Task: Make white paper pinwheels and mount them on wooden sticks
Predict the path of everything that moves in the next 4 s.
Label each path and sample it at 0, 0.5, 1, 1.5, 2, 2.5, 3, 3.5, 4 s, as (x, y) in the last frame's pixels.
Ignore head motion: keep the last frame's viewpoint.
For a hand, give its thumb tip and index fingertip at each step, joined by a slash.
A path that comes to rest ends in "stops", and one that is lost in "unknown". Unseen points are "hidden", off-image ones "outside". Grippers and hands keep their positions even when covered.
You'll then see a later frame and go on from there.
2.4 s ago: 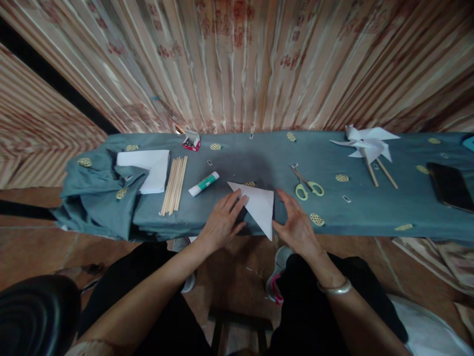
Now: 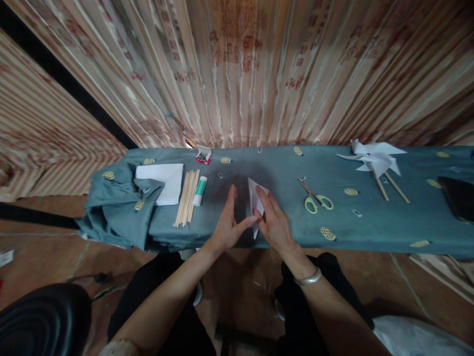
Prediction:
folded white paper sheet: (256, 202) (248, 205) (247, 206) (251, 213) (249, 210) stops
left hand: (252, 215)/(233, 185) (237, 208)/(215, 181) (229, 225)/(247, 219) (242, 231)/(252, 227) (242, 233)/(248, 226) (241, 225)/(245, 215) (239, 225)/(248, 215) (239, 224)/(247, 214) (235, 221)/(238, 210)
right hand: (257, 209)/(257, 189) (266, 211)/(262, 198) (266, 228)/(252, 212) (269, 234)/(253, 223) (262, 227)/(255, 225) (257, 217)/(256, 207) (258, 215)/(255, 205) (262, 214)/(259, 207) (258, 207)/(255, 199)

